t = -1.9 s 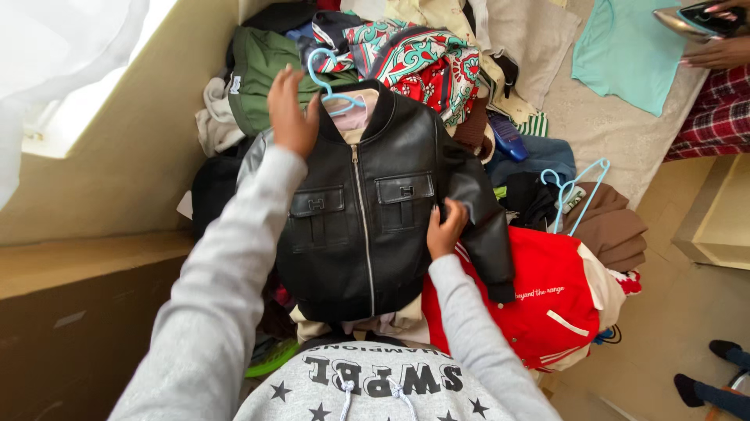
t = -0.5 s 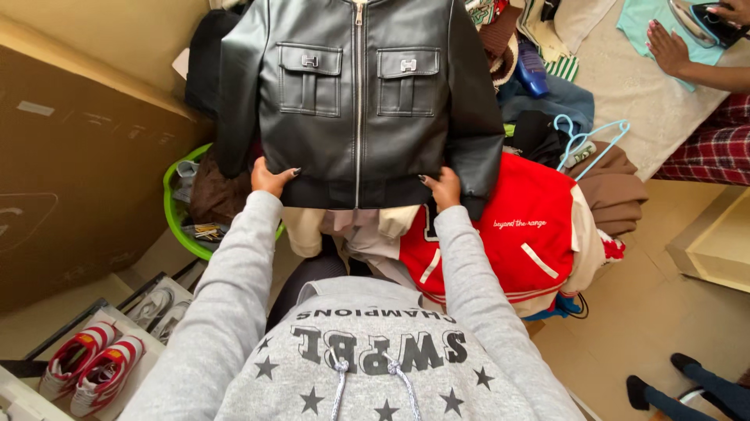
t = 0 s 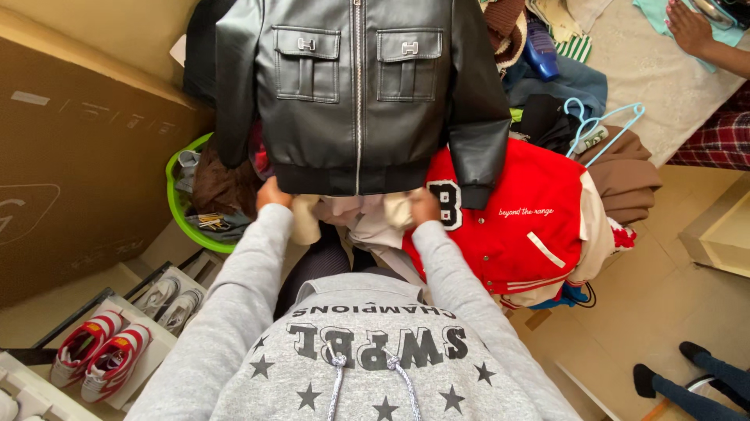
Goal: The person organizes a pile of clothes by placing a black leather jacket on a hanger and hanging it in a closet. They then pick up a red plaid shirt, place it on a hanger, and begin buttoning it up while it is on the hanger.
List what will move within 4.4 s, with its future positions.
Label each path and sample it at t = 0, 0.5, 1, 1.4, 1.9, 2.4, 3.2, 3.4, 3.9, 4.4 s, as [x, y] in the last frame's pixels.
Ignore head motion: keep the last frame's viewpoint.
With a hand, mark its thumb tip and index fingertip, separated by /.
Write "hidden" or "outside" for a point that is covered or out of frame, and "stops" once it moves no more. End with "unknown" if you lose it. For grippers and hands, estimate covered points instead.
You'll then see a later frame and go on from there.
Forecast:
left hand: [289, 187]/[279, 178] [316, 206]/[299, 200] [321, 180]/[322, 188] [305, 185]/[308, 181] [327, 185]/[330, 180] [314, 200]/[311, 188] [298, 188]/[305, 187] [297, 197]/[297, 195] [287, 133]/[265, 121] outside
right hand: [413, 192]/[419, 190] [425, 198]/[435, 191] [360, 201]/[359, 191] [408, 188]/[406, 179] [377, 172]/[385, 164] [415, 158]/[419, 153] [420, 180]/[429, 155] [416, 181]/[423, 162] [418, 162]/[413, 150] outside

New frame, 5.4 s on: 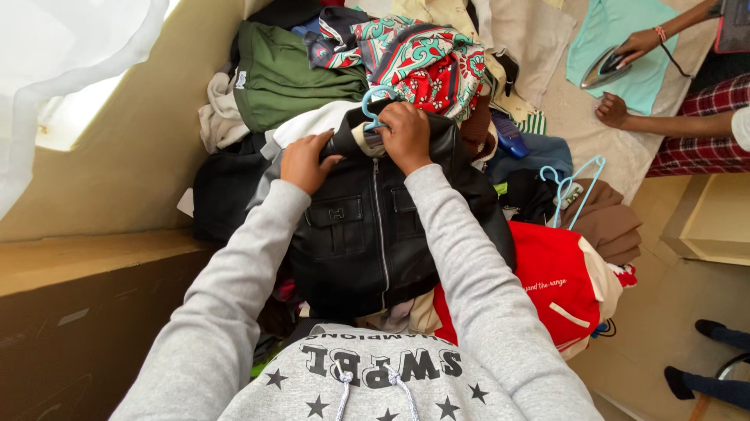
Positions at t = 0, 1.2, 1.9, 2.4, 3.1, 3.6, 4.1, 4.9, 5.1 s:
black leather jacket: [380, 222] outside outside outside outside outside outside outside outside
light blue plastic hanger: [375, 117] outside outside outside outside outside outside outside outside
left hand: [341, 157]/[333, 134] outside outside outside outside outside outside outside outside
right hand: [379, 127]/[381, 123] outside outside outside outside outside outside outside outside

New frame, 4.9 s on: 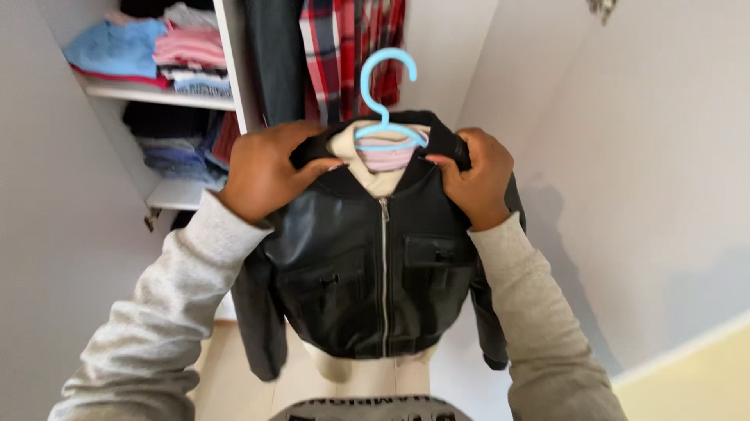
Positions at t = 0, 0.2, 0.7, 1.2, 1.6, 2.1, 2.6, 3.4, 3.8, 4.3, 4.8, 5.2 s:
black leather jacket: [383, 257] [378, 205] [387, 79] [371, 3] outside outside outside outside outside outside outside outside
light blue plastic hanger: [386, 120] [387, 63] outside outside outside outside outside hidden hidden hidden hidden hidden
left hand: [338, 167]/[321, 130] [296, 131]/[283, 98] outside outside outside outside outside outside outside [304, 83]/[253, 76] [277, 123]/[242, 110] [375, 138]/[372, 122]
right hand: [423, 153]/[455, 142] [420, 98]/[449, 89] outside outside outside outside outside outside outside [374, 54]/[365, 53] [371, 78]/[371, 78] [432, 41]/[439, 27]

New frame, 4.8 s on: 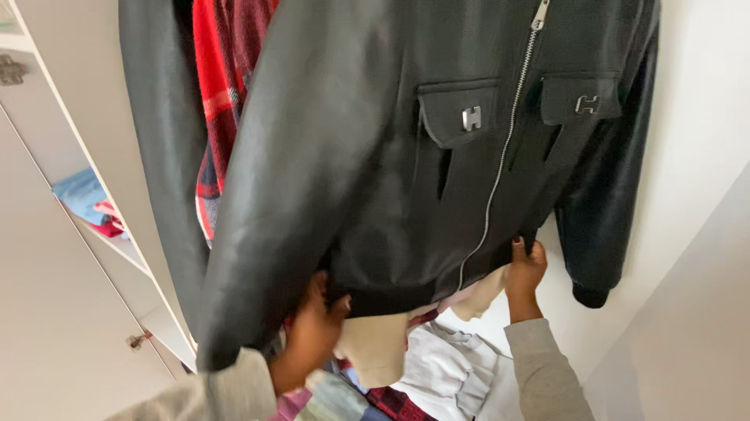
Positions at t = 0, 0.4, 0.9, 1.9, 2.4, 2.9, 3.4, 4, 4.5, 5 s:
black leather jacket: [457, 152] [557, 194] [576, 393] hidden hidden hidden hidden hidden hidden hidden
left hand: [348, 302]/[326, 274] outside/[422, 392] outside outside outside outside outside outside unknown
right hand: [521, 239]/[522, 238] [591, 298]/[613, 283] outside outside outside outside outside unknown

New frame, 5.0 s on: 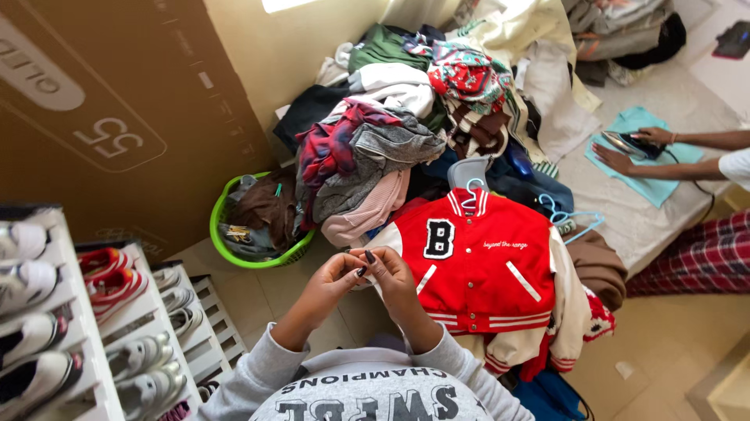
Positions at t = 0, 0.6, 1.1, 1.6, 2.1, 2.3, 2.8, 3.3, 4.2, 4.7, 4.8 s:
red plaid shirt: [332, 146] [332, 146] [332, 146] [340, 135] [344, 164] [362, 181] [382, 187] [387, 171] [392, 75] [390, 93] [385, 108]
heather grey garment: [381, 152] [381, 152] [381, 152] [387, 139] [400, 138] [376, 168] stops
left hand: [357, 273]/[362, 267] [374, 168]/[379, 164] [386, 138]/[386, 130] [365, 121]/[361, 95] [376, 149]/[372, 138] [378, 143]/[371, 131] [397, 156]/[400, 150] [403, 96]/[410, 89] outside [364, 44]/[363, 27] [360, 74]/[358, 64]
right hand: [373, 257]/[363, 257] [370, 150]/[368, 147] [390, 131]/[393, 126] [392, 141]/[396, 155] [398, 168]/[400, 173] [413, 184]/[420, 180] [460, 183]/[474, 176] [414, 198]/[415, 199] [477, 113]/[474, 117] [443, 100]/[447, 100] [422, 122]/[429, 124]

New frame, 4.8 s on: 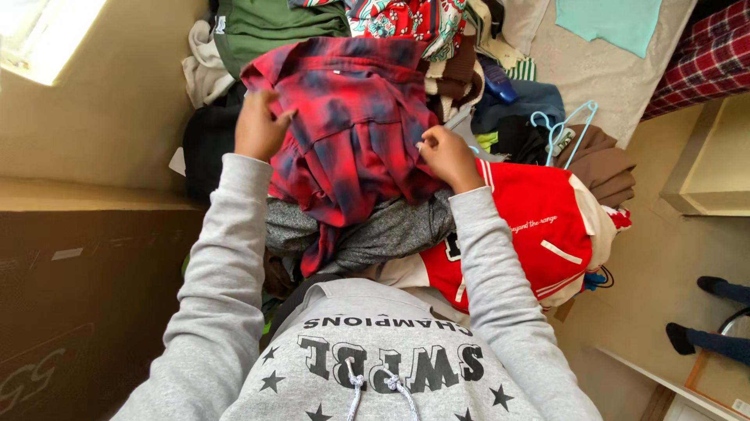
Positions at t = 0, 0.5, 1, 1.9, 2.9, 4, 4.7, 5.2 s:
red plaid shirt: [349, 134] [350, 135] [348, 137] [352, 173] [357, 153] [345, 142] stops
light blue plastic hanger: [568, 133] [568, 133] [568, 133] [568, 133] [568, 133] [576, 131] [580, 113] [561, 123]
left hand: [290, 114]/[276, 99] [313, 190]/[314, 197] [283, 205]/[296, 195] [334, 233]/[304, 218] [471, 227]/[470, 196] [561, 169]/[553, 156] [563, 139]/[553, 144] [535, 150]/[539, 145]
right hand: [419, 146]/[427, 140] [369, 204]/[366, 208] [413, 182]/[394, 183] [420, 263]/[422, 252] [461, 210]/[473, 194] [567, 145]/[572, 148] [579, 137]/[582, 134] [554, 177]/[568, 167]

